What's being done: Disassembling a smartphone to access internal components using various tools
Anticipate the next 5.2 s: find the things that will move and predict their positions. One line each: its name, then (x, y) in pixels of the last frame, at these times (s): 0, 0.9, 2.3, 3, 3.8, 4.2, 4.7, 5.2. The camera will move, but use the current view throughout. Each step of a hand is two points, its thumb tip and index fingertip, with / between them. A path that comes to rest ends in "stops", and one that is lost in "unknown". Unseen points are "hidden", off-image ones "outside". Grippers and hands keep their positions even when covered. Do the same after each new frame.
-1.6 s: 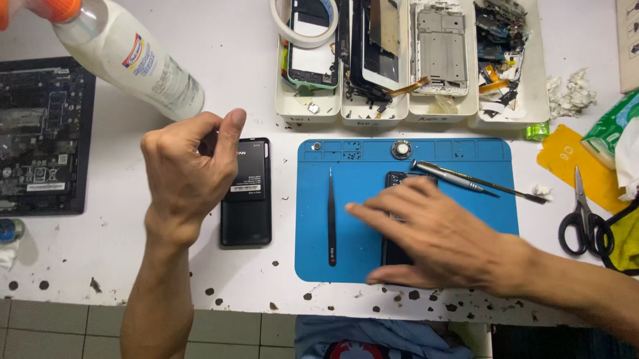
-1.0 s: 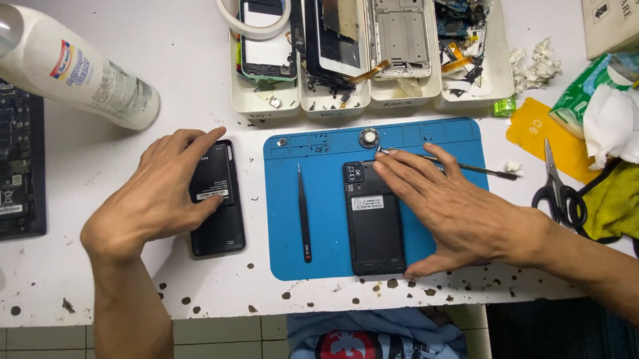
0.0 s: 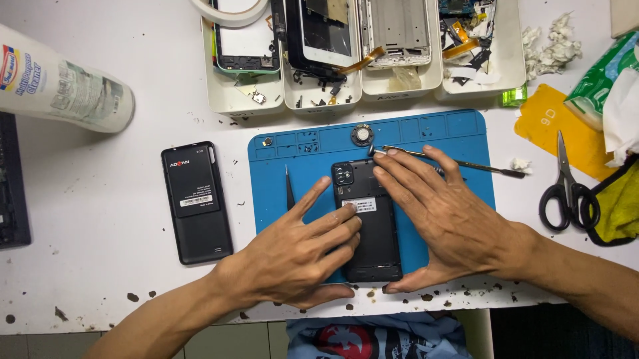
black smartphone without back cover: (367, 220) (372, 224) (383, 225) (373, 174) (384, 180) (383, 179) (392, 176) (383, 167)
left hand: (359, 295)/(354, 239) (369, 298)/(354, 261) (372, 282)/(364, 256) (351, 192)/(357, 197) (374, 228)/(388, 202) (388, 229)/(393, 207) (395, 229)/(400, 206) (386, 199)/(392, 162)
right hand: (386, 295)/(376, 172) (413, 256)/(396, 193) (441, 275)/(418, 266) (437, 161)/(403, 161) (423, 167)/(397, 157) (412, 159)/(405, 147) (459, 160)/(446, 121) (478, 168)/(472, 167)

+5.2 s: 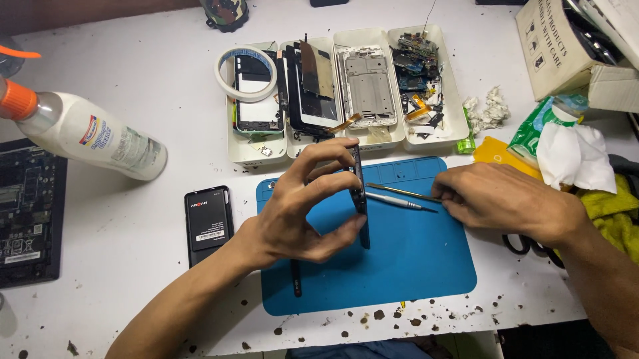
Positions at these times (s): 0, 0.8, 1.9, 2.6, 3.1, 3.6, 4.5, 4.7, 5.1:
black smartphone without back cover: (360, 196) (361, 210) (356, 208) (355, 206) stops
brass metal pry tool: (424, 196) (482, 160) (460, 204) (446, 214) (459, 202) (454, 228) (379, 227) (399, 215) (496, 168)
left hand: (361, 216)/(361, 187) (378, 218)/(358, 168) (374, 213)/(353, 160) (374, 204)/(348, 162) (369, 230)/(353, 160) (370, 228)/(352, 160) (377, 229)/(362, 163) (374, 226)/(360, 160) (369, 223)/(356, 152)
right hand: (445, 203)/(441, 203) (446, 205)/(449, 185) (397, 202)/(414, 189) (392, 213)/(398, 199) (393, 211)/(400, 202) (394, 224)/(404, 215) (378, 227)/(371, 212) (381, 228)/(372, 207) (443, 196)/(464, 175)

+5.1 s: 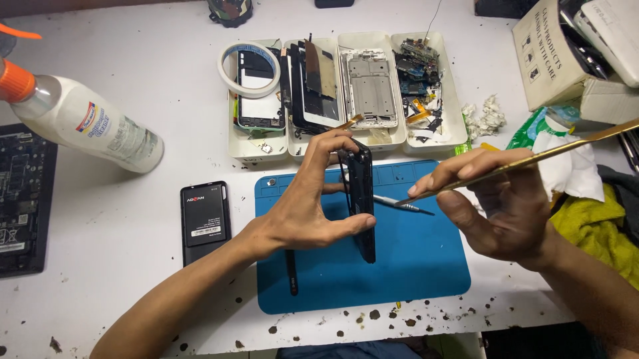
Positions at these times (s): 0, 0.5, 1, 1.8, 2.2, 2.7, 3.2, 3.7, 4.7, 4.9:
black smartphone without back cover: (360, 199) (361, 197) (364, 199) (359, 196) (361, 198) (362, 200) (355, 204) (320, 215) (373, 250) (373, 246)
brass metal pry tool: (519, 164) (474, 174) (490, 199) (447, 252) (388, 236) (416, 215) (400, 202) (395, 226) (390, 224) (388, 224)
left hand: (371, 221)/(361, 151) (372, 218)/(356, 146) (375, 235)/(363, 153) (378, 227)/(357, 148) (382, 230)/(358, 147) (383, 230)/(356, 150) (368, 234)/(348, 149) (330, 246)/(311, 159) (356, 248)/(380, 198) (361, 271)/(372, 201)
right hand: (446, 197)/(469, 176) (427, 204)/(438, 188) (434, 216)/(450, 203) (394, 242)/(398, 233) (386, 227)/(372, 223) (389, 231)/(386, 213) (410, 226)/(400, 205) (411, 240)/(400, 228) (420, 238)/(413, 236) (420, 233)/(414, 231)

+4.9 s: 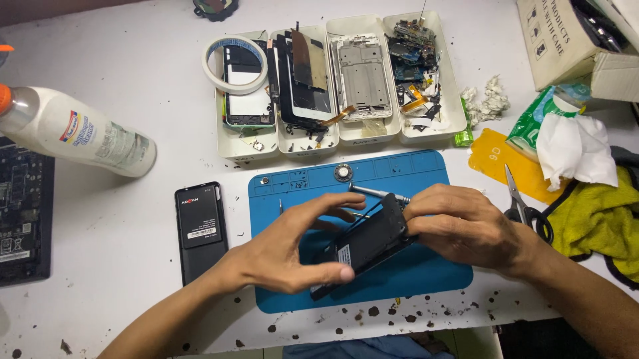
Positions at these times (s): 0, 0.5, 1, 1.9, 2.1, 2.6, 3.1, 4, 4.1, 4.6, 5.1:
black smartphone without back cover: (364, 246) (362, 197) (330, 216) (363, 250) (366, 251) (365, 254) (350, 255) (340, 254) (335, 250) (337, 254) (344, 251)
brass metal pry tool: (363, 216) (363, 216) (363, 216) (363, 216) (363, 216) (363, 216) (375, 220) (391, 224) (392, 224) (398, 234) (415, 122)
left hand: (350, 273)/(363, 199) (317, 208)/(285, 176) (332, 229)/(311, 191) (368, 274)/(356, 241) (370, 276)/(358, 240) (364, 276)/(357, 241) (354, 271)/(338, 187) (342, 264)/(324, 169) (336, 256)/(328, 169) (337, 259)/(336, 178) (350, 253)/(341, 183)
right hand: (414, 231)/(408, 229) (419, 216)/(431, 210) (379, 270)/(375, 258) (373, 268)/(369, 189) (369, 263)/(364, 187) (367, 263)/(357, 188) (350, 260)/(341, 187) (402, 237)/(394, 203) (405, 239)/(402, 216) (418, 240)/(425, 248) (408, 192)/(392, 173)

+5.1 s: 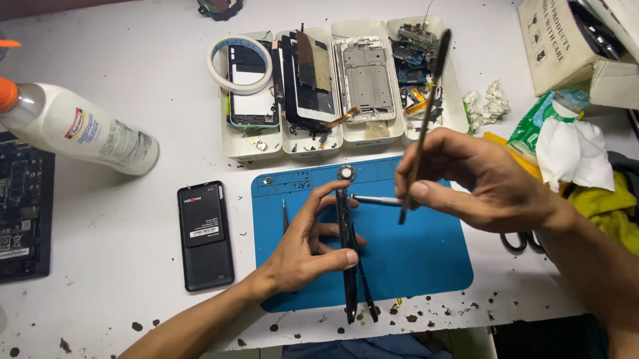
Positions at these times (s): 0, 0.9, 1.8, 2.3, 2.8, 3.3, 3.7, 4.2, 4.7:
brass metal pry tool: (425, 127) (386, 146) (431, 191) (402, 199) (417, 238) (433, 211) (444, 187) (424, 199) (407, 209)
left hand: (357, 254)/(348, 185) (356, 253)/(346, 183) (357, 252)/(348, 184) (358, 253)/(350, 185) (358, 248)/(350, 187) (356, 240)/(350, 188) stops
right hand: (417, 195)/(401, 176) (361, 206)/(355, 176) (381, 221)/(379, 204) (367, 222)/(350, 200) (373, 234)/(365, 224) (375, 223)/(375, 216) (378, 210)/(374, 194) (351, 221)/(337, 201) (366, 212)/(360, 207)

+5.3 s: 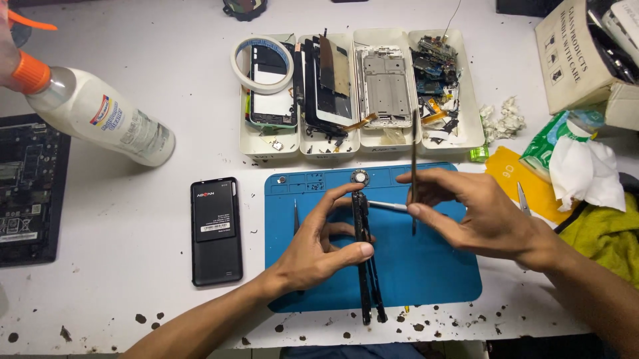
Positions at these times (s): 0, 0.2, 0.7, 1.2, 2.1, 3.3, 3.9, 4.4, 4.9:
black smartphone without back cover: (366, 256) (362, 256) (352, 250) (329, 227) (367, 252) stops
brass metal pry tool: (414, 173) (402, 202) (413, 231) (412, 219) (442, 223) (442, 223) (442, 223) (442, 223) (416, 218)
left hand: (369, 247)/(363, 185) (367, 249)/(358, 182) (345, 246)/(354, 180) (312, 218)/(314, 149) (353, 238)/(362, 192) outside/(93, 345) (209, 234)/(203, 225) unknown
right hand: (413, 213)/(398, 180) (418, 236)/(402, 204) (426, 248)/(406, 231) (430, 229)/(421, 219) (379, 315)/(354, 198) (422, 258)/(419, 178) (428, 242)/(425, 178) (425, 241)/(420, 178) (424, 224)/(417, 205)

